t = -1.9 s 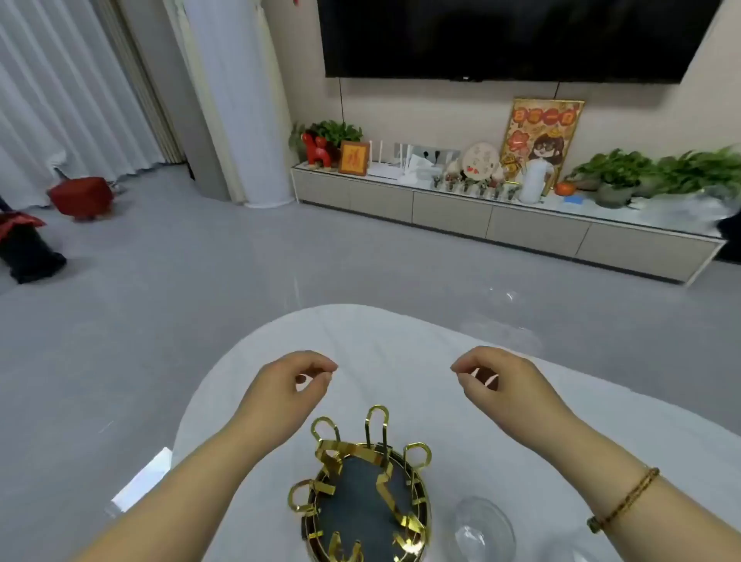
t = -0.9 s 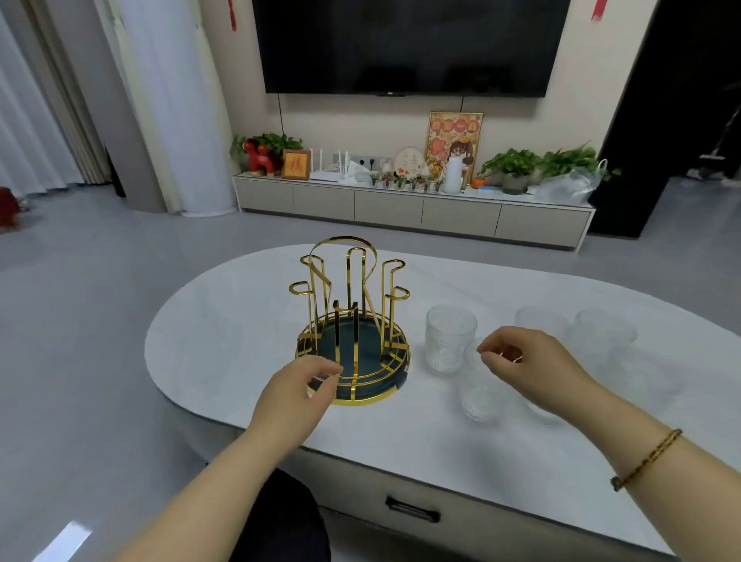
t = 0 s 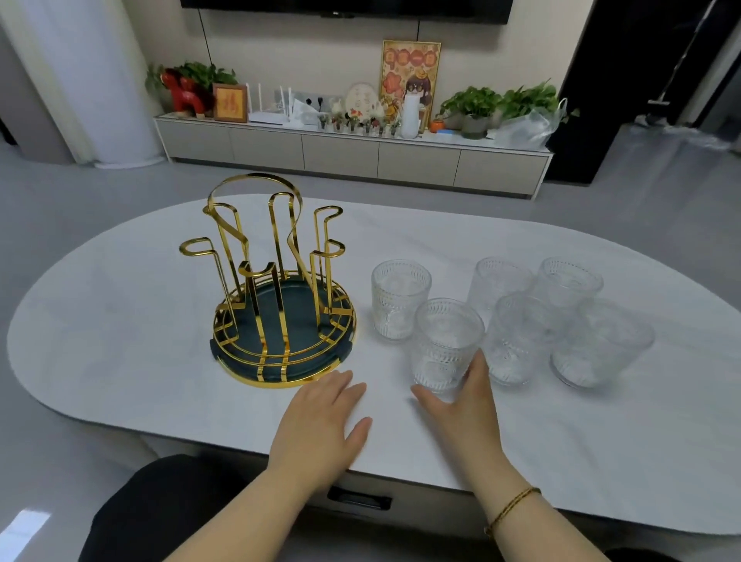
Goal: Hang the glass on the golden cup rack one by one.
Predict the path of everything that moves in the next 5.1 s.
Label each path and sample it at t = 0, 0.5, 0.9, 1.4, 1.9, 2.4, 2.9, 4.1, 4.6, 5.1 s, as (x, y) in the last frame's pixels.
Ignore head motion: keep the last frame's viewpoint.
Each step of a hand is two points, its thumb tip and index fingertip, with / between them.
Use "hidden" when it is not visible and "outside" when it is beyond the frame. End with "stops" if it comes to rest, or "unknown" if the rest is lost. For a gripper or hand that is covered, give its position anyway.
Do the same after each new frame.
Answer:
clear ribbed glass tumbler: (445, 343) (439, 337) (442, 334) (451, 298) (409, 226) (331, 252) (328, 286) stops
clear ribbed glass tumbler: (399, 299) (399, 299) (399, 299) (399, 299) (399, 299) (399, 299) (399, 299) (399, 299) (399, 293) (425, 243)
left hand: (369, 406)/(365, 369) (368, 406)/(366, 368) (341, 399)/(344, 365) (285, 370)/(261, 326) (291, 381)/(268, 329) (286, 391)/(265, 333) (285, 394)/(265, 335) (358, 445)/(358, 417) (355, 431)/(358, 421) (351, 426)/(359, 398)
right hand: (409, 387)/(460, 338) (403, 372)/(460, 332) (406, 368)/(454, 334) (409, 343)/(452, 289) (390, 221)/(419, 163) (295, 236)/(308, 174) (290, 272)/(304, 220) (379, 343)/(418, 307) (371, 322)/(415, 291) (404, 270)/(444, 226)

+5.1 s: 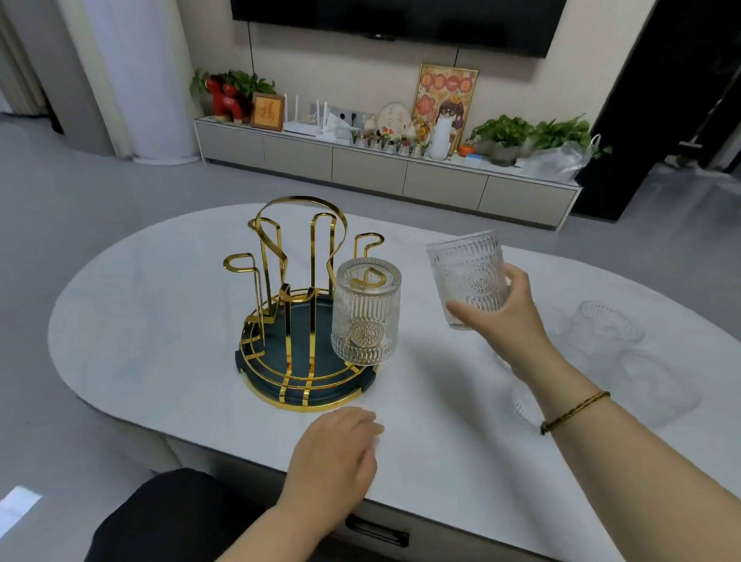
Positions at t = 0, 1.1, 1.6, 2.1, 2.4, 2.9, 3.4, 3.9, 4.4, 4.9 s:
clear ribbed glass tumbler: (469, 278) (362, 217) (352, 248) (359, 250) (362, 251) (373, 244) stops
clear ribbed glass tumbler: (540, 394) (540, 394) (540, 394) (540, 394) (540, 394) (540, 394) (540, 394) (555, 380) (545, 378) (480, 232)
left hand: (378, 454)/(387, 426) (319, 401)/(306, 343) (317, 402)/(309, 344) (318, 399)/(309, 342) (316, 399)/(309, 341) (306, 423)/(305, 391) (395, 437)/(397, 398) (396, 434)/(399, 399) (390, 427)/(396, 396) (299, 378)/(300, 357)
right hand: (446, 303)/(490, 263) (356, 213)/(380, 165) (340, 254)/(358, 215) (343, 256)/(361, 220) (344, 256)/(364, 220) (406, 245)/(427, 216) (522, 420)/(533, 403) (503, 398)/(584, 390) (499, 400)/(552, 378) (465, 253)/(510, 219)

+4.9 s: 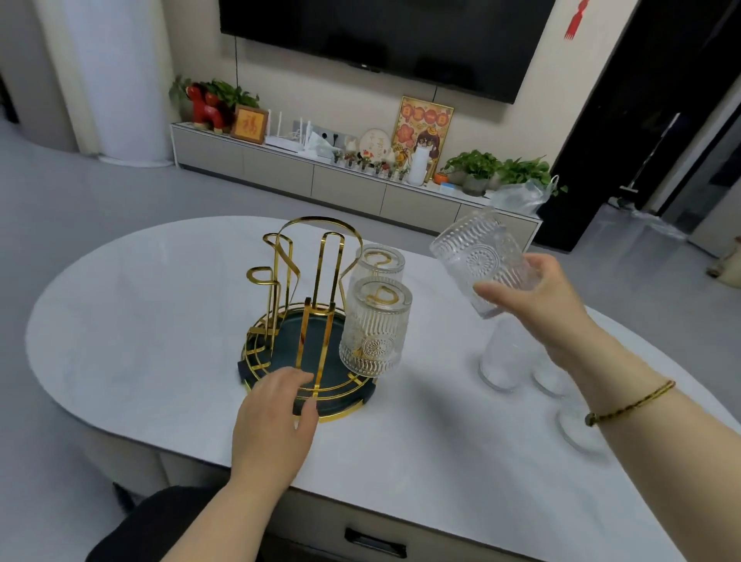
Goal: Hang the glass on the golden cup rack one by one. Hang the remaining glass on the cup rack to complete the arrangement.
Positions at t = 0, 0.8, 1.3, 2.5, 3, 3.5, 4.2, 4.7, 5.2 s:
clear ribbed glass tumbler: (484, 262) (349, 205) (331, 249) (333, 261) stops
clear ribbed glass tumbler: (511, 353) (511, 353) (511, 353) (511, 353) (511, 353) (513, 352) (513, 354) (492, 259) (354, 153)
left hand: (307, 392)/(307, 372) (296, 383)/(290, 352) (298, 382)/(295, 356) (323, 439)/(330, 431) (396, 453)/(390, 428) (398, 466)/(380, 458) (394, 469)/(388, 442) (283, 404)/(281, 366) (289, 406)/(275, 357)
right hand: (473, 280)/(509, 252) (335, 198)/(358, 156) (315, 245)/(322, 206) (448, 248)/(450, 243) (495, 396)/(524, 377) (479, 368)/(538, 364) (486, 378)/(515, 361) (485, 287)/(496, 265) (353, 151)/(369, 128)

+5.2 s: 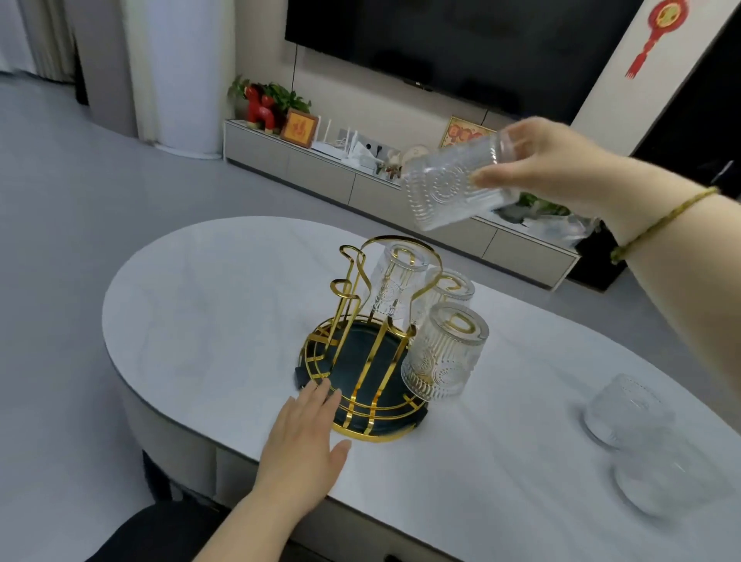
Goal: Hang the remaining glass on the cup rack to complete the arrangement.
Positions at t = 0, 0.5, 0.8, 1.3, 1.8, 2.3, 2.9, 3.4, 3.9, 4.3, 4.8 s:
clear ribbed glass tumbler: (460, 180) (353, 208) (351, 220) (343, 269) (340, 276) (344, 269) stops
clear ribbed glass tumbler: (669, 475) (669, 475) (669, 475) (669, 475) (669, 475) (669, 475) (669, 475) (659, 467) (680, 469) (620, 339) (380, 254)
left hand: (349, 420)/(338, 368) (346, 424)/(341, 370) (347, 422)/(341, 369) (348, 423)/(344, 371) (348, 425)/(344, 371) (388, 480)/(406, 456) (448, 493)/(448, 454) (449, 497)/(440, 467) (454, 487)/(453, 450) (370, 441)/(373, 409) (340, 447)/(335, 397)
right hand: (465, 179)/(477, 157) (341, 201)/(361, 160) (336, 214)/(357, 173) (330, 264)/(346, 225) (326, 269)/(341, 231) (455, 228)/(459, 220) (658, 509)/(679, 534) (621, 474)/(691, 484) (660, 490)/(699, 468) (631, 385)/(668, 319) (379, 258)/(395, 184)

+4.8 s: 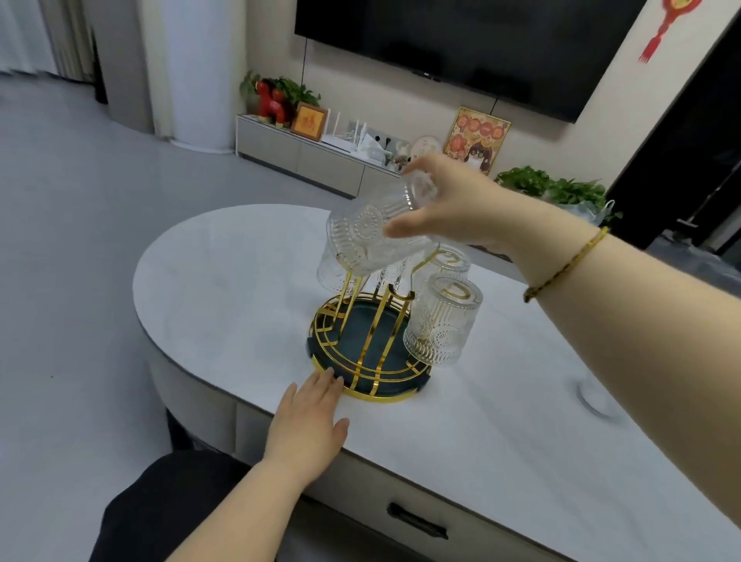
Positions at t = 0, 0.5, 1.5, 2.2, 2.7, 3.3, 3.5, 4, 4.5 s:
clear ribbed glass tumbler: (380, 225) (344, 267) (341, 288) stops
clear ribbed glass tumbler: (603, 395) (603, 395) (603, 395) (603, 395) (603, 395) (606, 377) (626, 360) (530, 297) (418, 279)
left hand: (346, 404)/(341, 361) (348, 408)/(341, 362) (359, 403)/(354, 365) (474, 444)/(475, 405) (472, 449)/(461, 418) (472, 447)/(465, 413) (466, 447)/(464, 414) (340, 401)/(344, 368) (320, 386)/(322, 347)
right hand: (376, 224)/(392, 160) (329, 263)/(343, 209) (328, 272)/(343, 213) (610, 392)/(608, 380) (580, 401)/(646, 401) (584, 392)/(629, 380) (613, 386)/(654, 354) (553, 318)/(552, 239) (412, 272)/(410, 208)

